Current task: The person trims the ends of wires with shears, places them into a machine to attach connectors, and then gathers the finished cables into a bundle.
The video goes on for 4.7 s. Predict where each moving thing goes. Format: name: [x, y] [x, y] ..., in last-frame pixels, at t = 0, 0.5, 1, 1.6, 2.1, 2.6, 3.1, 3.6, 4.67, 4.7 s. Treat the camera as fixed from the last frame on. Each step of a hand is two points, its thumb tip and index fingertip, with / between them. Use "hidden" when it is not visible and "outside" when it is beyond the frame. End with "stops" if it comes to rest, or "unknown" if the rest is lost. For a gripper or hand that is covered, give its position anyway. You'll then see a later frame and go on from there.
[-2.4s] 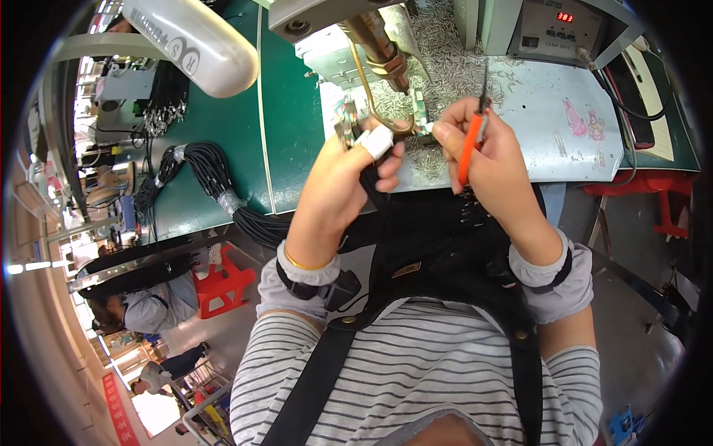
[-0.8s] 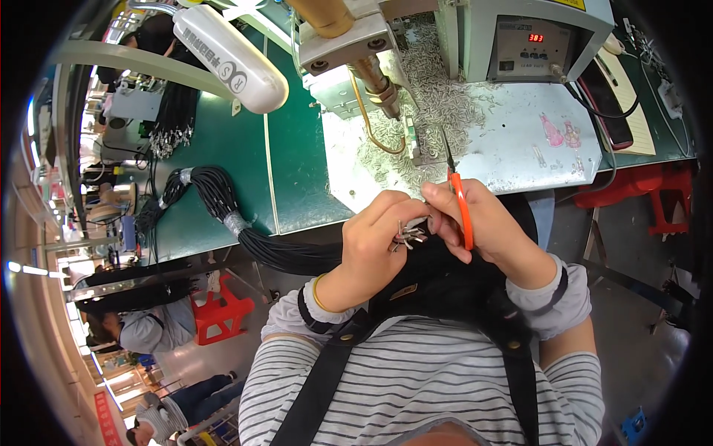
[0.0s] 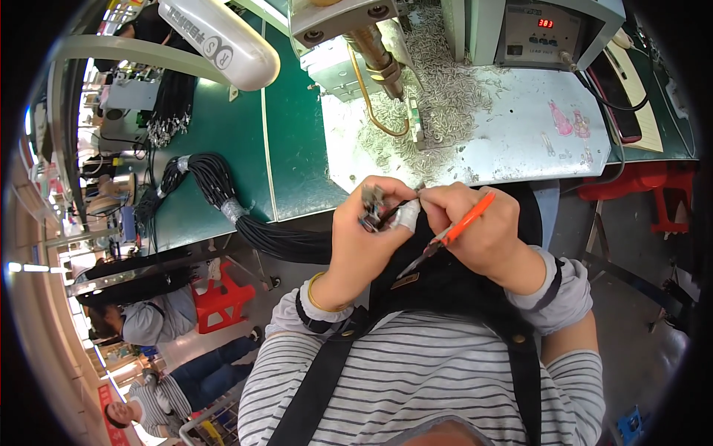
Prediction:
orange-handled shears: [451, 232] [467, 213] [450, 212] [445, 111] [444, 113] [452, 192] [462, 174] [457, 230] [473, 235] [471, 235]
bunch of black cables with connectors: [375, 210] [354, 211] [357, 168] [360, 125] [358, 125] [392, 195] [391, 214] [380, 184] [379, 194] [379, 195]
left hand: [416, 211]/[407, 195] [404, 209]/[396, 194] [398, 173]/[395, 162] [392, 121]/[392, 119] [392, 123]/[393, 119] [418, 193]/[423, 184] [415, 192]/[413, 185] [402, 186]/[408, 176] [418, 198]/[415, 190] [419, 199]/[416, 190]
right hand: [435, 202]/[434, 195] [431, 207]/[439, 213] [423, 213]/[440, 228] [419, 122]/[426, 120] [422, 124]/[427, 123] [422, 175]/[433, 171] [426, 180]/[439, 198] [445, 188]/[423, 172] [447, 196]/[445, 187] [447, 196]/[446, 187]

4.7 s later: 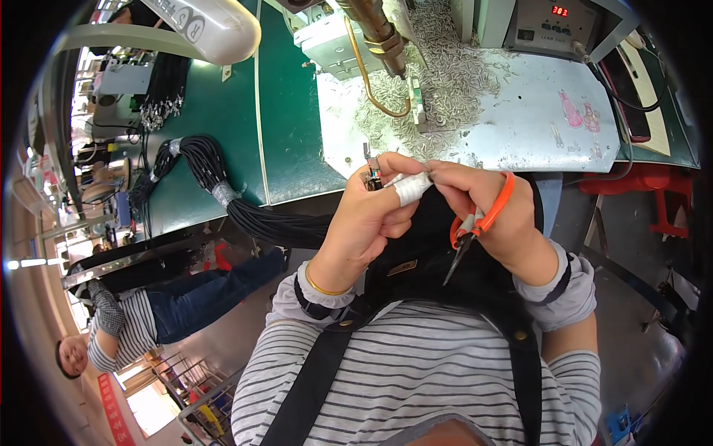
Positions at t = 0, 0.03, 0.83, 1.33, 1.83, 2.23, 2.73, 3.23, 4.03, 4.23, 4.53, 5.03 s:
orange-handled shears: [474, 226] [472, 227] [447, 208] [461, 185] [449, 94] [449, 93] [483, 154] [463, 162] [473, 186] [476, 198] [450, 226] [485, 192]
bunch of black cables with connectors: [374, 180] [374, 180] [358, 202] [355, 122] [354, 106] [354, 108] [374, 168] [372, 190] [369, 199] [363, 200] [375, 204] [360, 190]
left hand: [416, 185]/[413, 176] [417, 186]/[414, 176] [408, 202]/[402, 179] [397, 121]/[394, 114] [392, 103]/[388, 103] [394, 106]/[388, 103] [407, 166]/[413, 143] [412, 179]/[409, 164] [419, 188]/[415, 168] [412, 190]/[407, 171] [418, 200]/[411, 176] [409, 191]/[405, 173]
right hand: [447, 183]/[446, 174] [448, 183]/[446, 174] [431, 211]/[453, 208] [427, 182]/[439, 203] [424, 101]/[425, 105] [426, 103]/[428, 105] [436, 135]/[444, 139] [424, 177]/[429, 182] [435, 179]/[437, 168] [436, 182]/[436, 171] [436, 193]/[434, 176] [435, 187]/[437, 174]

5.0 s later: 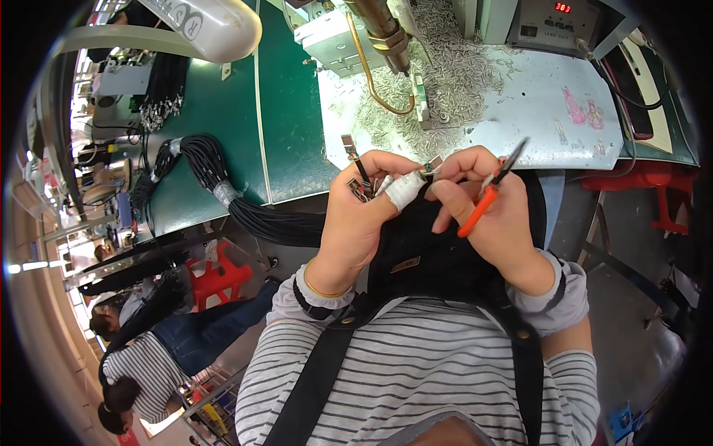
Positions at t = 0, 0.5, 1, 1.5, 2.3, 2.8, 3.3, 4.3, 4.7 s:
orange-handled shears: [490, 190] [486, 212] [492, 190] [453, 205] [455, 88] [451, 95] [477, 115] [474, 160] [485, 211]
bunch of black cables with connectors: [364, 187] [367, 201] [375, 197] [362, 190] [361, 104] [357, 106] [364, 133] [397, 219] [377, 183]
left hand: [414, 189]/[411, 171] [415, 191]/[412, 169] [421, 187]/[415, 169] [419, 185]/[412, 165] [400, 101]/[397, 94] [396, 99]/[388, 99] [390, 123]/[401, 116] [423, 190]/[431, 175] [423, 178]/[420, 173]
right hand: [440, 184]/[443, 172] [445, 181]/[443, 166] [440, 175]/[445, 170] [429, 213]/[454, 206] [432, 95]/[437, 101] [428, 102]/[432, 102] [439, 113]/[442, 114] [434, 190]/[453, 203] [449, 168]/[447, 155]

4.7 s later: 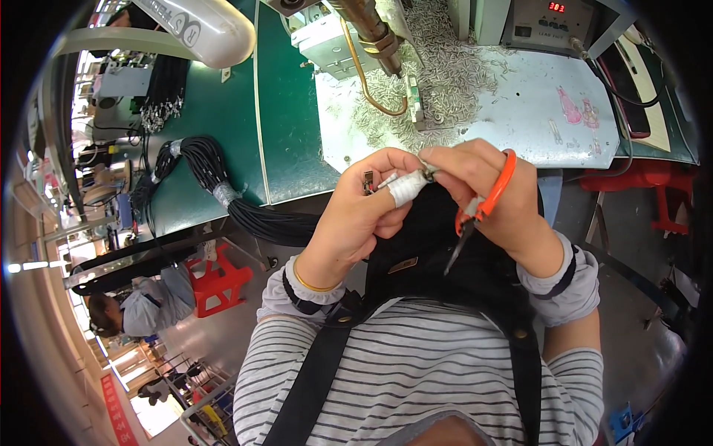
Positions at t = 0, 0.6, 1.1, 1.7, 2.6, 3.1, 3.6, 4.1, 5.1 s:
orange-handled shears: [479, 210] [484, 212] [450, 203] [448, 89] [453, 101] [465, 189] [448, 90] [446, 94] [471, 216]
bunch of black cables with connectors: [372, 183] [384, 206] [363, 205] [353, 110] [352, 116] [364, 205] [351, 107] [350, 106] [365, 184]
left hand: [417, 177]/[414, 173] [421, 192]/[416, 172] [410, 196]/[401, 172] [391, 103]/[392, 95] [393, 114]/[394, 104] [403, 188]/[399, 173] [392, 101]/[393, 98] [393, 103]/[378, 104] [361, 153]/[399, 157]
right hand: [443, 168]/[441, 155] [441, 192]/[443, 173] [432, 210]/[457, 201] [425, 94]/[431, 103] [426, 105]/[433, 110] [434, 184]/[437, 191] [432, 93]/[433, 99] [424, 97]/[427, 103] [432, 203]/[434, 191]

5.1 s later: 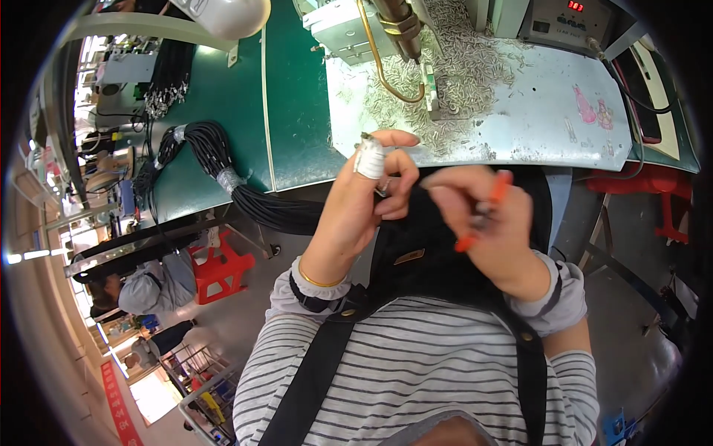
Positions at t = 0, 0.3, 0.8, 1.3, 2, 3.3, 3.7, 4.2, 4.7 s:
orange-handled shears: [485, 211] [476, 197] [484, 168] [477, 223] [452, 205] [464, 85] [518, 145] [492, 164] [476, 209]
bunch of black cables with connectors: [377, 173] [399, 190] [407, 223] [381, 183] [366, 195] [367, 94] [355, 142] [385, 188] [392, 178]
left hand: [374, 140]/[413, 146] [408, 165]/[431, 163] [427, 194]/[435, 177] [422, 191]/[420, 174] [416, 189]/[411, 168] [406, 90]/[406, 87] [391, 122]/[401, 113] [431, 181]/[430, 152] [422, 180]/[420, 166]
right hand: [446, 195]/[448, 184] [431, 187]/[431, 177] [445, 172]/[458, 192] [448, 180]/[455, 177] [438, 198]/[455, 210] [440, 90]/[443, 95] [470, 124]/[472, 132] [455, 155]/[463, 172] [453, 179]/[447, 159]

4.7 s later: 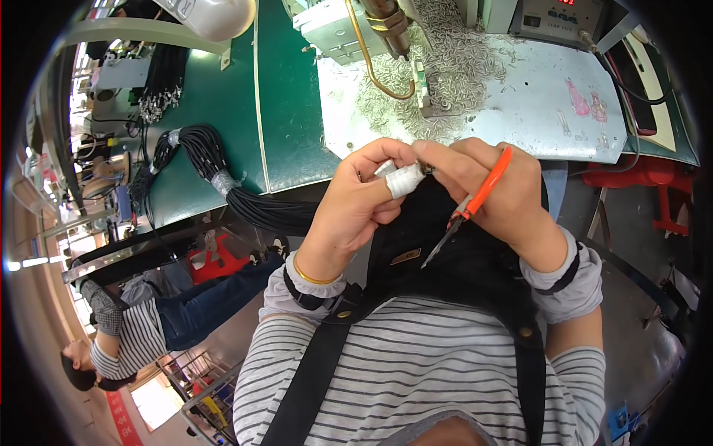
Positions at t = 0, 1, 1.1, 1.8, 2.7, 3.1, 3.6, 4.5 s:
orange-handled shears: [470, 204] [445, 193] [446, 190] [458, 80] [474, 128] [460, 197] [548, 187] [474, 184]
bunch of black cables with connectors: [384, 175] [372, 186] [373, 183] [374, 93] [368, 154] [360, 187] [402, 172] [425, 199]
left hand: [414, 176]/[412, 163] [410, 171]/[407, 151] [409, 169]/[407, 150] [395, 84]/[396, 80] [399, 145]/[377, 110] [393, 174]/[351, 136] [408, 165]/[398, 134] [401, 160]/[446, 160]
right hand: [445, 174]/[439, 155] [429, 194]/[453, 198] [430, 192]/[453, 198] [434, 84]/[436, 87] [435, 128]/[432, 132] [424, 194]/[422, 194] [507, 149]/[496, 137] [438, 174]/[448, 181]

